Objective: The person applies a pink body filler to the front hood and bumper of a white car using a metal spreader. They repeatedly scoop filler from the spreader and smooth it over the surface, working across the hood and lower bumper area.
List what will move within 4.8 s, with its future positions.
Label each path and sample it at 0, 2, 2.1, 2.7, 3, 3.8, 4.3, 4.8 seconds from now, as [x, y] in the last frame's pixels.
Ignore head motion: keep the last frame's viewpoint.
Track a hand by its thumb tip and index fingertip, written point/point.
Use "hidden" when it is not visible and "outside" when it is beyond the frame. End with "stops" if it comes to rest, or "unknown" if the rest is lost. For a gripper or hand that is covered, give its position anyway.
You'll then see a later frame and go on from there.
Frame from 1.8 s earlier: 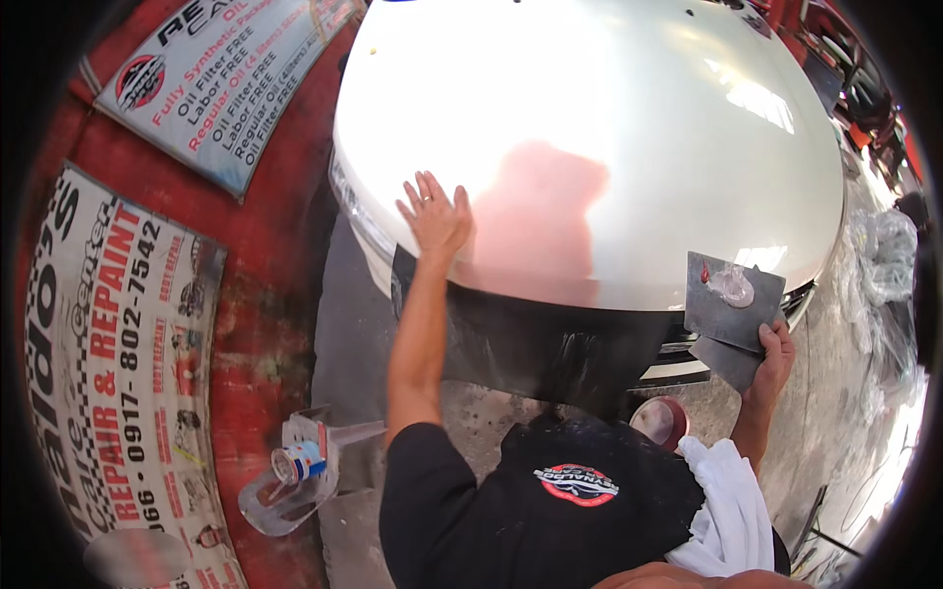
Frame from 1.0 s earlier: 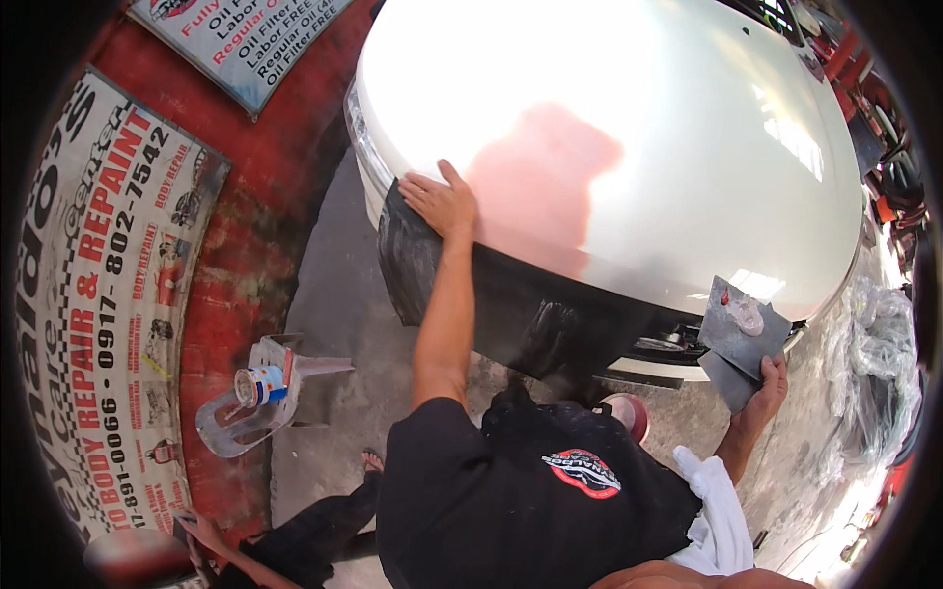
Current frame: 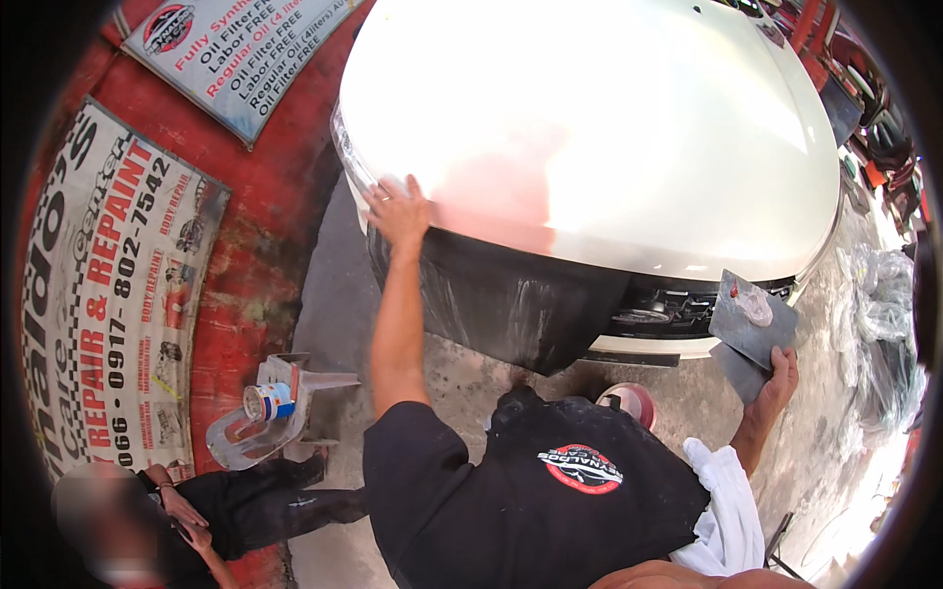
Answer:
metal spreaders with pink filler: [751, 325] [753, 355] [748, 327] [746, 340] [740, 351] [763, 347] [760, 313] [744, 288]
left hand: [414, 181]/[378, 182] [548, 158]/[509, 138] [651, 243]/[643, 198] [643, 193]/[623, 147] [449, 93]/[418, 84] [439, 142]/[399, 145] [479, 100]/[445, 92] [556, 182]/[524, 144]
right hand: [777, 350]/[773, 349] [775, 375]/[768, 382] [771, 354]/[765, 361] [763, 370]/[755, 373] [755, 388]/[748, 388] [777, 369]/[771, 370] [777, 336]/[770, 341] [766, 319]/[759, 322]

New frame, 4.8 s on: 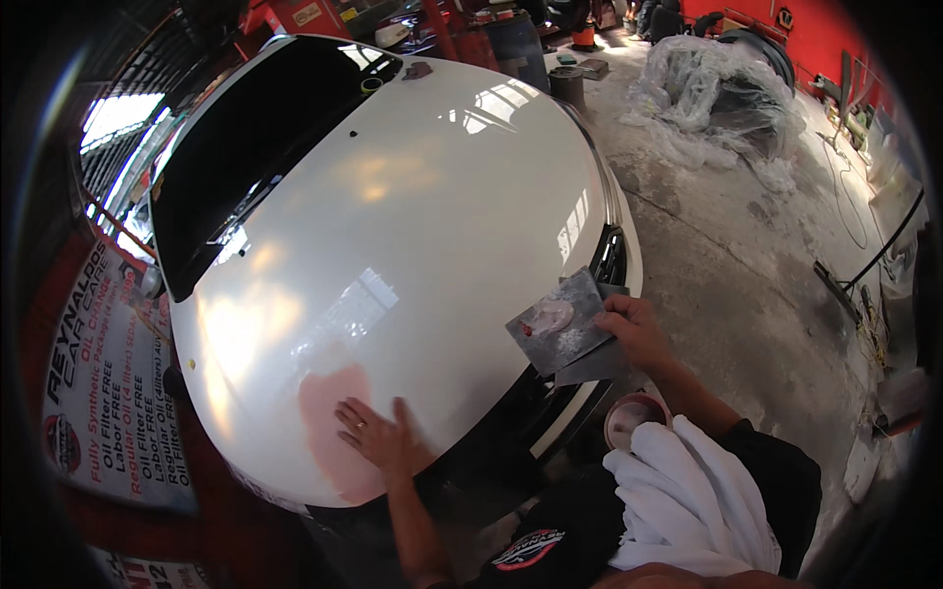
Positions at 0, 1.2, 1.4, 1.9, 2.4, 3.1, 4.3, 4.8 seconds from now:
metal spreaders with pink filler: [561, 327] [565, 367] [550, 366] [543, 371] [537, 395] [530, 400] [406, 363] [400, 358]
left hand: [389, 405]/[345, 404] [399, 427]/[359, 417] [306, 389]/[277, 392] [395, 444]/[357, 437] [364, 356]/[332, 344] [322, 385]/[290, 384] [341, 472]/[341, 502] [346, 466]/[345, 500]
right hand: [601, 320]/[601, 325] [600, 361]/[603, 368] [588, 355]/[592, 362] [578, 357]/[584, 363] [575, 382]/[578, 389] [569, 392]/[567, 397] [417, 325]/[423, 326] [407, 321]/[412, 323]

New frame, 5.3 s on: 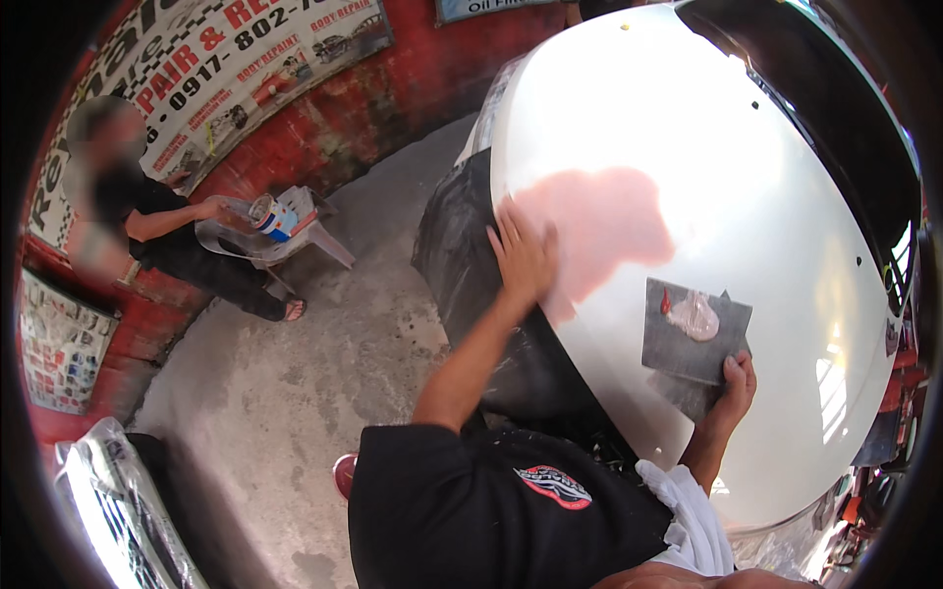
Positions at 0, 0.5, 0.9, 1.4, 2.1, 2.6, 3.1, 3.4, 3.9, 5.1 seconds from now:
metal spreaders with pink filler: [695, 336] [694, 337] [694, 337] [693, 332] [695, 337] [695, 341] [689, 337] [692, 337] [688, 334] [698, 378]
left hand: [559, 245]/[517, 222] [580, 282]/[534, 252] [581, 280]/[541, 250] [550, 219]/[508, 200] [581, 285]/[536, 255] [560, 234]/[514, 216] [548, 210]/[501, 194] [582, 268]/[533, 240] [550, 223]/[500, 202] [599, 329]/[560, 292]
right hand: [730, 359]/[727, 366] [729, 362]/[726, 366] [730, 360]/[728, 364] [732, 358]/[729, 361] [729, 364]/[729, 362] [730, 366]/[727, 368] [728, 364]/[727, 366] [730, 363]/[730, 357] [732, 359]/[728, 352] [737, 393]/[735, 398]

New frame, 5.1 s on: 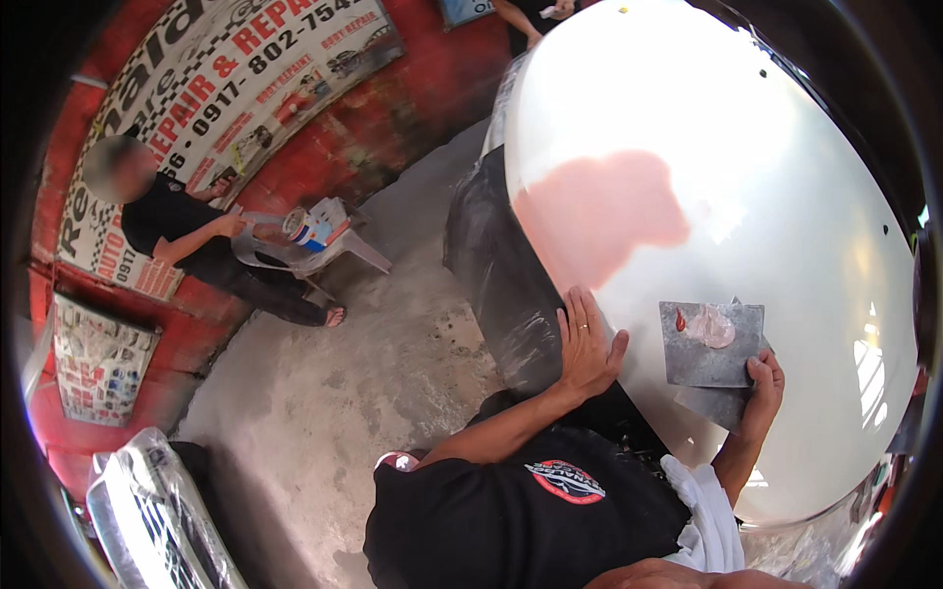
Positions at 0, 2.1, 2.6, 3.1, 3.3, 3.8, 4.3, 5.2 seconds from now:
metal spreaders with pink filler: [712, 349] [693, 354] [683, 372] [637, 413] [584, 420] [536, 454] [529, 434] [529, 431]
black masking sheet: [519, 294] [519, 294] [519, 294] [519, 294] [519, 294] [488, 296] [491, 298] [501, 297]
left hand: [613, 310]/[573, 276] [476, 370]/[468, 366] [474, 356]/[471, 357] [445, 228]/[445, 222] [449, 196]/[449, 188] [455, 195]/[460, 191] [450, 212]/[453, 208] [413, 362]/[429, 361]
right hand: [753, 362]/[752, 368] [729, 366]/[725, 373] [720, 388]/[718, 392] [664, 444]/[659, 455] [605, 462]/[599, 462] [545, 500]/[543, 492] [540, 480]/[537, 473] [543, 473]/[537, 471]

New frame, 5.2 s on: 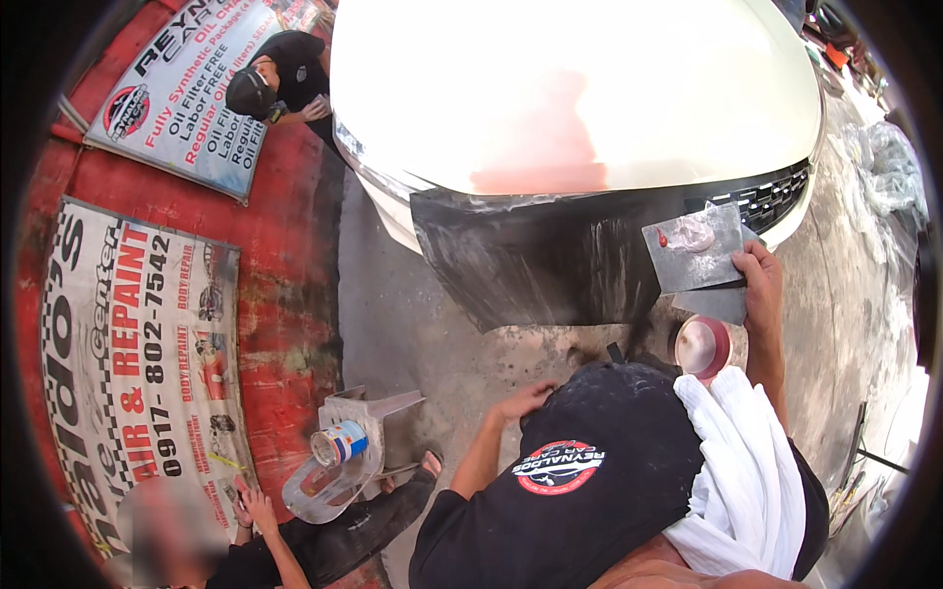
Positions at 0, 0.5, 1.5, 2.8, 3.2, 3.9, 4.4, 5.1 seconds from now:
metal spreaders with pink filler: [697, 255] [691, 250] [693, 244] [769, 420] [755, 499] outside outside [683, 439]
black masking sheet: [545, 259] [545, 259] [545, 259] [578, 315] [618, 449] [795, 563] outside hidden
left hand: [544, 390]/[548, 378] [513, 423]/[504, 404] [540, 366]/[531, 349] [460, 358]/[462, 348] [538, 422]/[524, 418] [784, 470]/[782, 457] [616, 517]/[620, 508] [488, 372]/[483, 373]
right hand: [738, 255]/[734, 261] [733, 251]/[729, 258] [733, 239]/[728, 243] [794, 432]/[788, 435] [766, 513]/[760, 516] outside outside [706, 452]/[702, 459]

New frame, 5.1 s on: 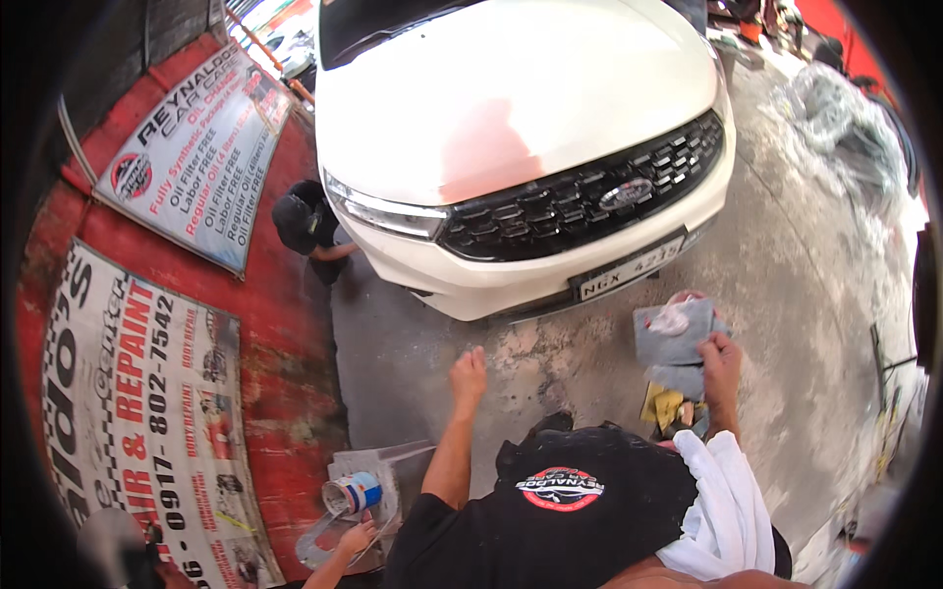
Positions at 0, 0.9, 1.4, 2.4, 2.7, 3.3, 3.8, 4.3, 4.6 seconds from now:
metal spreaders with pink filler: [675, 339] [666, 195] [666, 145] [720, 148] [699, 124] [708, 105] [697, 118] [681, 127] [679, 119]
left hand: [482, 350]/[479, 358] [405, 179]/[395, 201] [493, 175]/[475, 182] [602, 243]/[594, 235] [394, 185]/[378, 202] [605, 144]/[556, 125] [675, 219]/[685, 225] [423, 170]/[399, 192] [575, 133]/[531, 126]
right hand: [702, 342]/[703, 353] [684, 186]/[689, 195] [686, 136]/[688, 143] [739, 147]/[738, 152] [720, 122]/[720, 129] [729, 103]/[728, 108] [719, 113]/[719, 120] [703, 124]/[706, 131] [699, 116]/[703, 124]

